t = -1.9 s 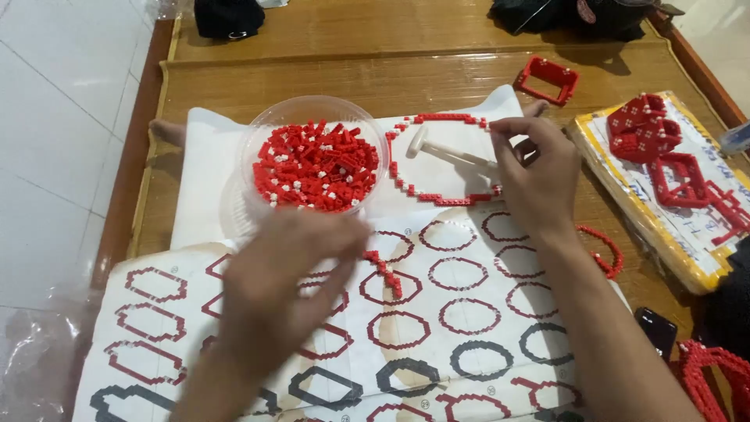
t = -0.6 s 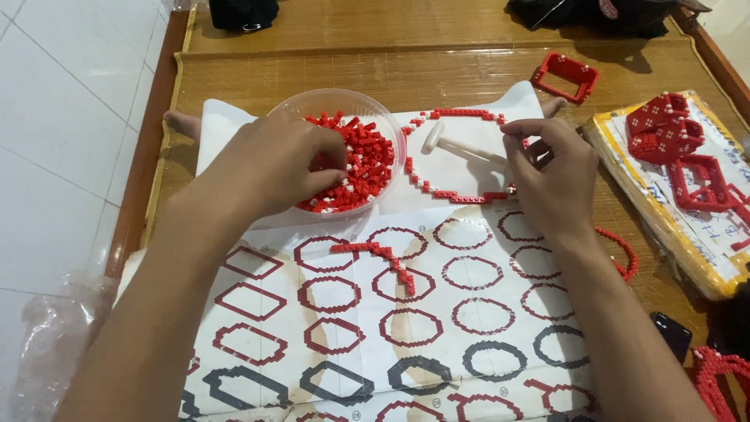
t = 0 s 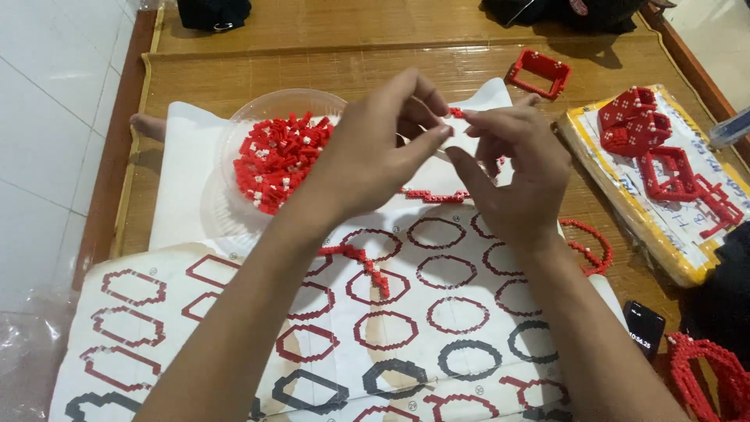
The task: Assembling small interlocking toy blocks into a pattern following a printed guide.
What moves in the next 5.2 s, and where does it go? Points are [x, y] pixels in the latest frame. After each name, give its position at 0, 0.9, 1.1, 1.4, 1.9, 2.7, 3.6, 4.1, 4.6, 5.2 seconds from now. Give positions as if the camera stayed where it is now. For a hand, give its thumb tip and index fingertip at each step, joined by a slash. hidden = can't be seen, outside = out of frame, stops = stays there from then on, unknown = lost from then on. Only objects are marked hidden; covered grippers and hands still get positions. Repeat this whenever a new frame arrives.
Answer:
curved strip of red blocks: [360, 257] [360, 257] [360, 257] [360, 257] [380, 286] [349, 278] [354, 274] [359, 275] stops
tiny red block: [450, 131] [455, 130] [460, 135] [484, 137] [481, 131] [443, 160] [375, 259] [380, 258] [380, 258] hidden
left hand: [450, 132]/[440, 122] [455, 135]/[441, 122] [449, 125]/[437, 122] [425, 226]/[420, 222] [381, 281]/[386, 271] [356, 276]/[337, 290] [368, 272]/[368, 272] [371, 270]/[367, 281] [372, 270]/[369, 280] [368, 275]/[371, 274]
right hand: [449, 143]/[467, 119] [457, 136]/[461, 129] [459, 136]/[465, 132] [489, 142]/[491, 134] [478, 140]/[487, 129] [445, 163]/[443, 157] [391, 269]/[383, 261] [387, 264]/[384, 254] [385, 263]/[385, 257] [383, 265]/[372, 261]

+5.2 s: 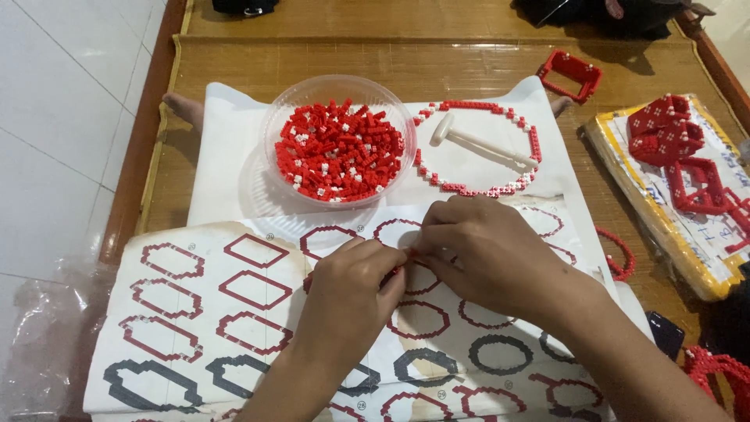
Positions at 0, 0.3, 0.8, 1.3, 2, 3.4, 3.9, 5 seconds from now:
curved strip of red blocks: [396, 268] [411, 260] [380, 261] stops
left hand: [401, 265]/[404, 263] [409, 269]/[415, 242] [443, 245]/[441, 197] [446, 147]/[414, 116] [438, 160]/[424, 133] [354, 148]/[349, 150] [370, 163]/[376, 160] [453, 136]/[462, 127]
right hand: [417, 255]/[406, 251] [421, 261]/[438, 259] [452, 244]/[448, 216] [435, 151]/[439, 136] [433, 157]/[432, 147] [474, 123]/[466, 122] [474, 123]/[465, 117] [462, 141]/[461, 124]

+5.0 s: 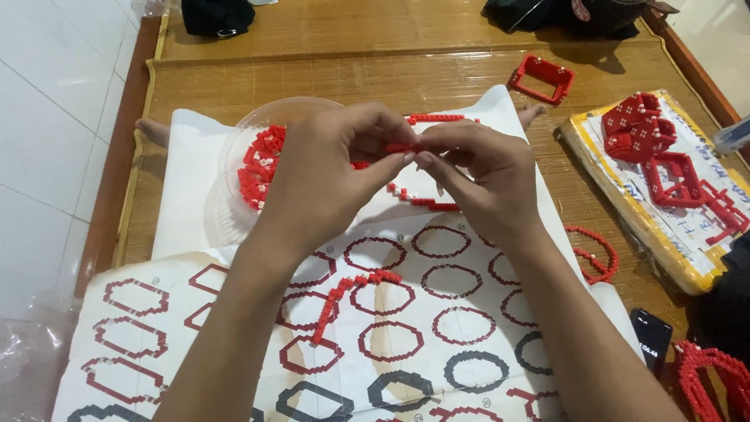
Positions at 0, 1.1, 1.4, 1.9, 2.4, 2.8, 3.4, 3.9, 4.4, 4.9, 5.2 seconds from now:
curved strip of red blocks: [347, 284] [353, 284] [356, 281] [355, 288] [353, 288] [352, 288] [349, 304] [348, 337] [362, 287] stops
small red block: [401, 148] [472, 177] [444, 212] [391, 269] [390, 269] [392, 269] [399, 268] [419, 253] [403, 268] stops
left hand: [407, 156]/[415, 147] [383, 285]/[383, 285] [384, 282]/[375, 284] [382, 290]/[379, 288] [383, 291]/[380, 288] [383, 289]/[380, 286] [384, 274]/[386, 258] [447, 284]/[421, 214] [383, 278]/[394, 270] stops
right hand: [420, 159]/[418, 142] [477, 189]/[470, 168] [452, 221]/[439, 208] [405, 273]/[399, 266] [402, 277]/[400, 272] [403, 277]/[404, 274] [407, 274]/[400, 254] [426, 263]/[429, 257] [419, 277]/[407, 267] stops

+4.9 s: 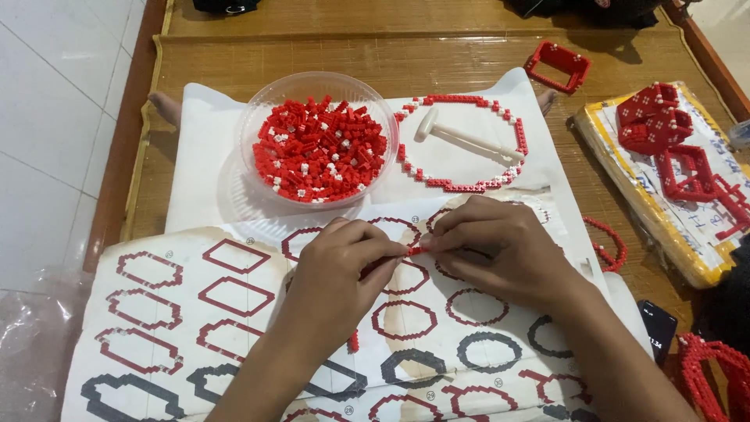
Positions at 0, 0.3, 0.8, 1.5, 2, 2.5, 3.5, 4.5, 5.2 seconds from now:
curved strip of red blocks: [375, 265] [375, 266] [373, 266] [373, 267] [416, 266] [420, 270] [399, 248] [415, 266] [407, 261]
small red block: [417, 249] [417, 249] [417, 250] [414, 249] [434, 268] [435, 277] hidden hidden hidden
small red block: hidden hidden hidden hidden hidden hidden hidden [457, 217] [463, 195]
left hand: [397, 258]/[407, 248] [395, 257]/[408, 250] [396, 258]/[408, 248] [395, 259]/[409, 250] [404, 269]/[405, 265] [404, 271]/[413, 266] [414, 295]/[422, 285] [458, 228]/[449, 195] [405, 266]/[400, 256]
right hand: [437, 258]/[425, 250] [432, 259]/[425, 251] [435, 259]/[424, 249] [435, 258]/[424, 253] [575, 152]/[559, 145] [586, 148]/[574, 142] [574, 150]/[556, 145] [448, 227]/[455, 208] [461, 204]/[455, 191]

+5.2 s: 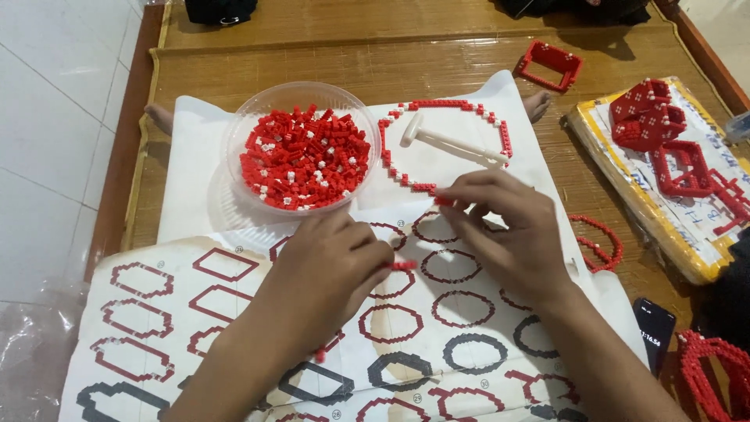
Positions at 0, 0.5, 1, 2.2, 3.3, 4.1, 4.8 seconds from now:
curved strip of red blocks: [391, 266] [361, 273] [357, 274] [357, 273] [393, 256] [384, 242] [384, 244]
small red block: [444, 200] [404, 257] [401, 258] [398, 257] hidden hidden hidden
left hand: [391, 271]/[387, 261] [381, 270]/[391, 258] [381, 268]/[391, 258] [382, 267]/[393, 258] [419, 288]/[428, 282] [426, 292]/[433, 280] [425, 290]/[434, 282]
right hand: [443, 209]/[436, 197] [416, 263]/[411, 255] [419, 263]/[412, 260] [416, 266]/[410, 266] [548, 156]/[533, 149] [498, 187]/[495, 163] [503, 216]/[501, 193]

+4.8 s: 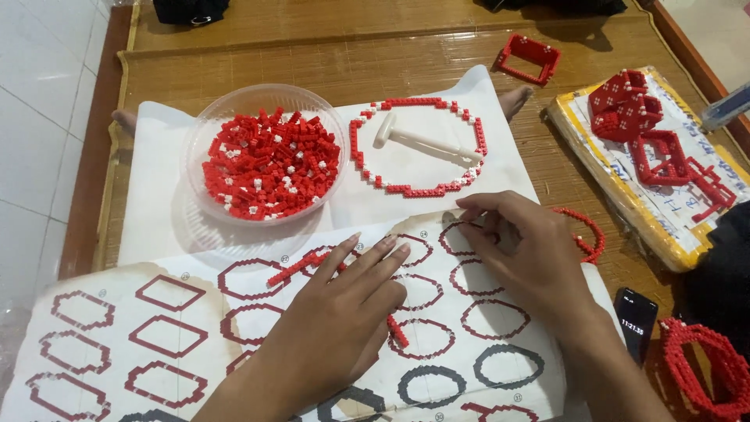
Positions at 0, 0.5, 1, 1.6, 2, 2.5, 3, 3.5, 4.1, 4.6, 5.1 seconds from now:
curved strip of red blocks: [341, 265] [338, 253] [342, 250] [381, 270] [381, 270] [381, 270] [381, 270] [381, 270] [378, 265] stops
small red block: hidden hidden hidden hidden hidden hidden [370, 340] [377, 345] [380, 360] [381, 358] [383, 353]
left hand: [382, 314]/[391, 305] [377, 317]/[393, 307] [381, 321]/[402, 301] [271, 173]/[280, 163] [292, 176]/[288, 190] [321, 244]/[327, 246] [368, 346]/[377, 330] [369, 353]/[377, 333] [377, 366]/[379, 345] [377, 362]/[379, 347] [374, 355]/[379, 339]
right hand: [463, 231]/[460, 207] [462, 232]/[461, 206] [449, 242]/[459, 204] [454, 243]/[461, 209] [458, 239]/[465, 207] [468, 232]/[470, 210] [506, 210]/[504, 197] [503, 215]/[501, 201] [392, 361]/[391, 340] [391, 353]/[384, 340] [393, 350]/[390, 331]

